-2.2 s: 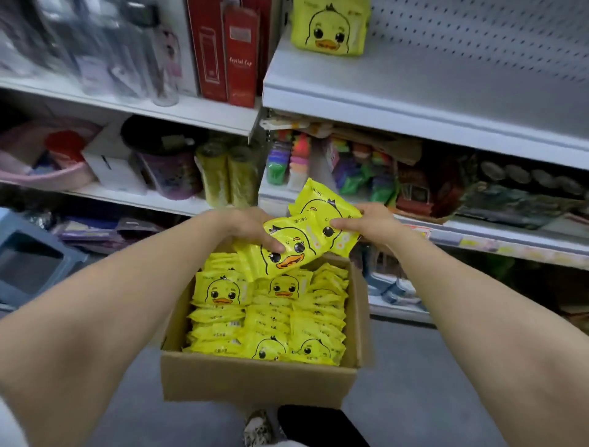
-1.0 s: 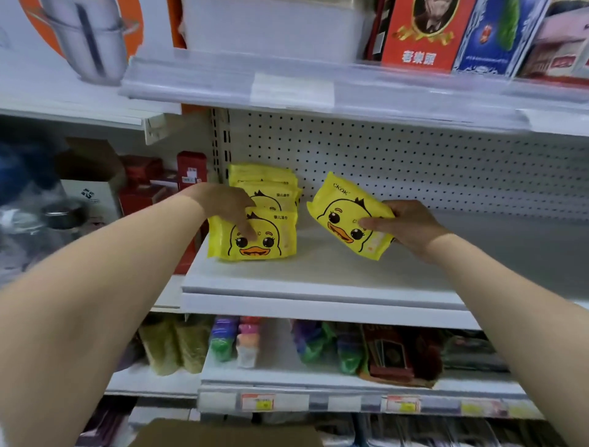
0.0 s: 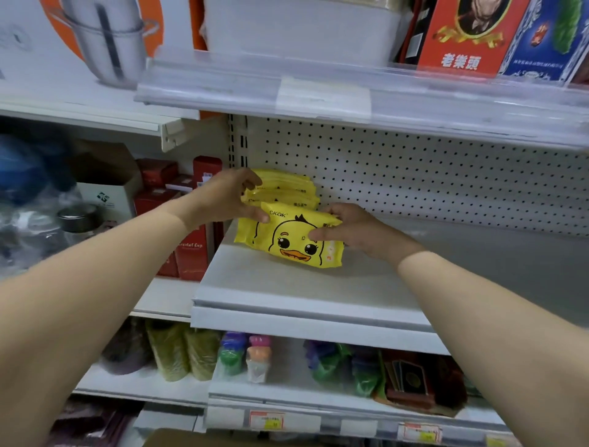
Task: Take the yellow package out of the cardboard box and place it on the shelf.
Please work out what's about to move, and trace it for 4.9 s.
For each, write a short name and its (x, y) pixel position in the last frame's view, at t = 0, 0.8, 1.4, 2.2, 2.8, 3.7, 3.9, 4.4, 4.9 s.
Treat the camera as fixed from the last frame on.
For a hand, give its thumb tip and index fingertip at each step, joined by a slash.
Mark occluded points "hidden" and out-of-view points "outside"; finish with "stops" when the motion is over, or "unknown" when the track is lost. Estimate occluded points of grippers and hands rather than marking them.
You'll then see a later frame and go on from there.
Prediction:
yellow duck wipes pack: (293, 236) (278, 249) stops
yellow duck wipes pack: outside outside outside outside outside outside (256, 382) (369, 248) (366, 204)
yellow duck wipes pack: outside outside outside outside outside outside (393, 370) (461, 237) (448, 220)
left hand: (270, 221)/(260, 186) (229, 302)/(219, 241) outside/(160, 400) outside outside outside/(218, 430) (261, 384)/(258, 346) (380, 257)/(359, 236) (365, 211)/(352, 199)
right hand: (310, 239)/(313, 224) (278, 288)/(294, 239) outside/(233, 392) outside outside outside/(357, 438) (399, 397)/(396, 357) (456, 248)/(464, 236) (447, 231)/(453, 218)

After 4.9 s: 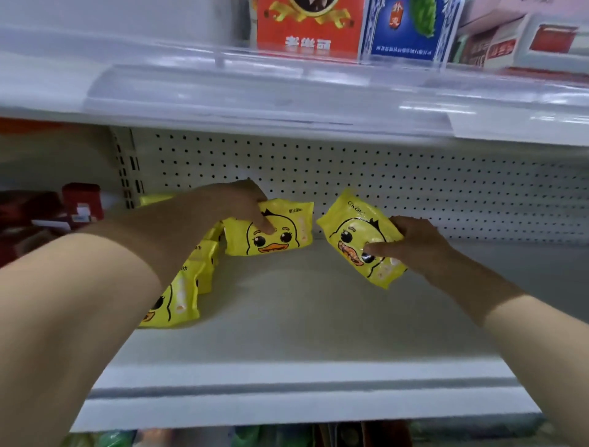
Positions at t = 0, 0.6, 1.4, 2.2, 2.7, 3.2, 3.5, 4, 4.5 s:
yellow duck wipes pack: (269, 228) (266, 222) (267, 220) (258, 201) stops
yellow duck wipes pack: (363, 240) (350, 242) (336, 239) (289, 234) (270, 242) (273, 245) (267, 232) (260, 226) (263, 231)
left hand: (272, 236)/(262, 222) (268, 228)/(263, 209) (257, 233)/(260, 190) (280, 221)/(282, 205) (262, 227)/(264, 218) (268, 228)/(261, 226) (260, 214)/(253, 213) (250, 232)/(245, 204) (228, 213)/(208, 182)
right hand: (364, 252)/(371, 236) (354, 254)/(358, 238) (341, 250)/(343, 234) (300, 240)/(305, 213) (294, 234)/(293, 226) (298, 229)/(298, 228) (289, 217)/(289, 213) (278, 232)/(291, 213) (275, 229)/(299, 203)

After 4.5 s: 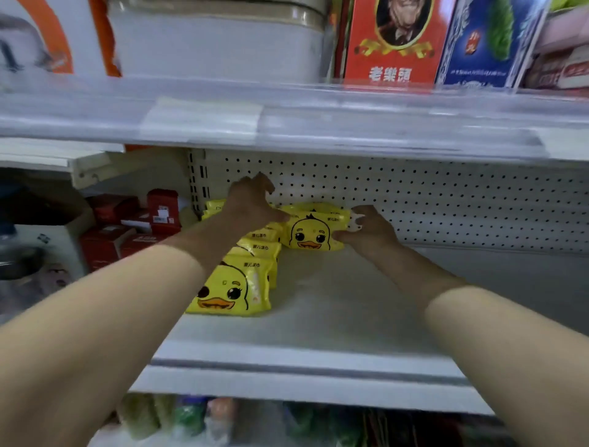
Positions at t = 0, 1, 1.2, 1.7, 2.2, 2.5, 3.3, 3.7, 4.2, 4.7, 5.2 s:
yellow duck wipes pack: hidden outside outside outside outside outside outside outside outside (479, 422) (450, 287)
yellow duck wipes pack: hidden hidden hidden outside outside outside outside outside outside (297, 423) (338, 255)
left hand: (289, 219)/(270, 191) outside outside outside outside outside outside outside outside (301, 384)/(294, 354) (332, 255)/(322, 238)
right hand: (331, 235)/(352, 211) outside outside outside outside outside outside outside outside (465, 435)/(472, 405) (445, 299)/(451, 285)

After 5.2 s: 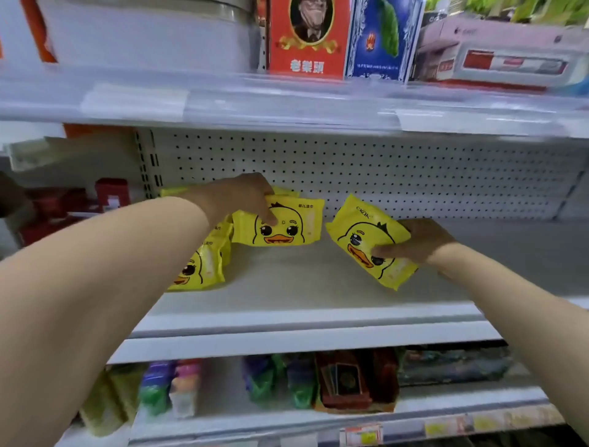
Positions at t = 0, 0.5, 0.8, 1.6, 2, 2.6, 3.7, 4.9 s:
yellow duck wipes pack: (372, 242) (350, 239) (341, 236) (292, 228) (272, 228) (279, 207) stops
yellow duck wipes pack: (278, 221) (276, 218) (275, 216) (250, 200) (250, 200) hidden hidden hidden
left hand: (279, 225)/(270, 213) (275, 222)/(268, 205) (270, 223)/(267, 197) (264, 199)/(252, 175) (247, 210)/(236, 183) (213, 263)/(199, 217) outside outside
right hand: (370, 254)/(376, 243) (349, 245)/(353, 235) (344, 242)/(344, 232) (295, 233)/(295, 220) (273, 227)/(281, 201) (243, 257)/(252, 210) outside outside

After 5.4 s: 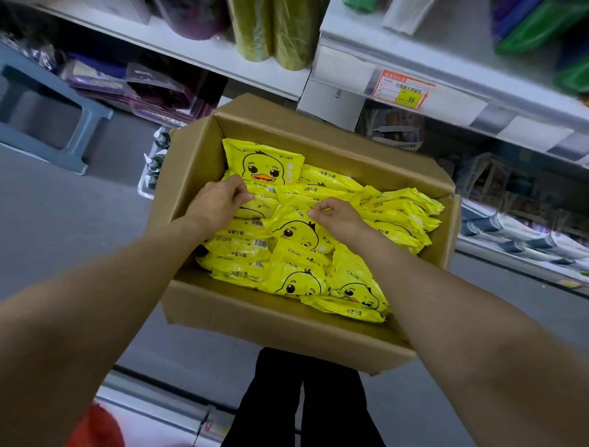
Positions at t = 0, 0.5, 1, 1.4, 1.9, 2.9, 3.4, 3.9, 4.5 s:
yellow duck wipes pack: (241, 212) (243, 205) (272, 205) (517, 292) hidden hidden hidden hidden hidden
yellow duck wipes pack: (300, 229) (314, 219) (408, 220) outside hidden hidden hidden hidden hidden
left hand: (251, 193)/(241, 198) (249, 164)/(236, 172) (304, 171)/(262, 176) outside/(469, 237) unknown
right hand: (306, 211)/(311, 213) (323, 214)/(333, 201) (402, 229)/(405, 207) outside unknown

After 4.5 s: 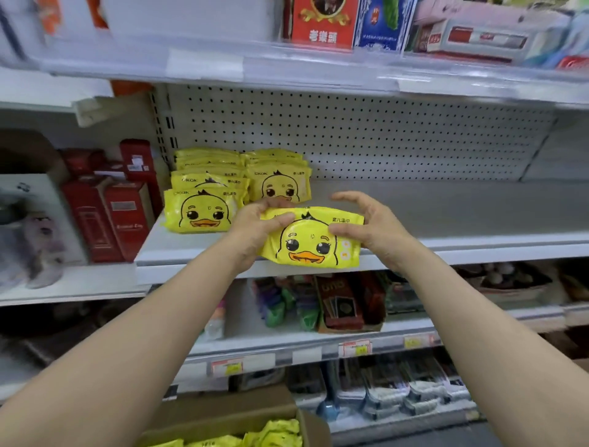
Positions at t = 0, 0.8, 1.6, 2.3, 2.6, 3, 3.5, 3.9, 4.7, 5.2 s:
yellow duck wipes pack: (311, 238) (303, 255) (292, 203) (282, 196) (280, 193) (279, 190) (279, 190) (279, 190) hidden hidden
left hand: (294, 217)/(292, 206) (288, 237)/(284, 230) (289, 195)/(282, 174) (273, 193)/(275, 161) (271, 191)/(270, 158) (257, 199)/(242, 161) (190, 317)/(177, 266) outside/(134, 406) outside outside
right hand: (329, 230)/(329, 200) (329, 228)/(332, 229) (308, 210)/(313, 190) (293, 197)/(302, 190) (291, 195)/(309, 186) (293, 201)/(315, 180) (232, 301)/(250, 256) (199, 432)/(213, 386) outside outside

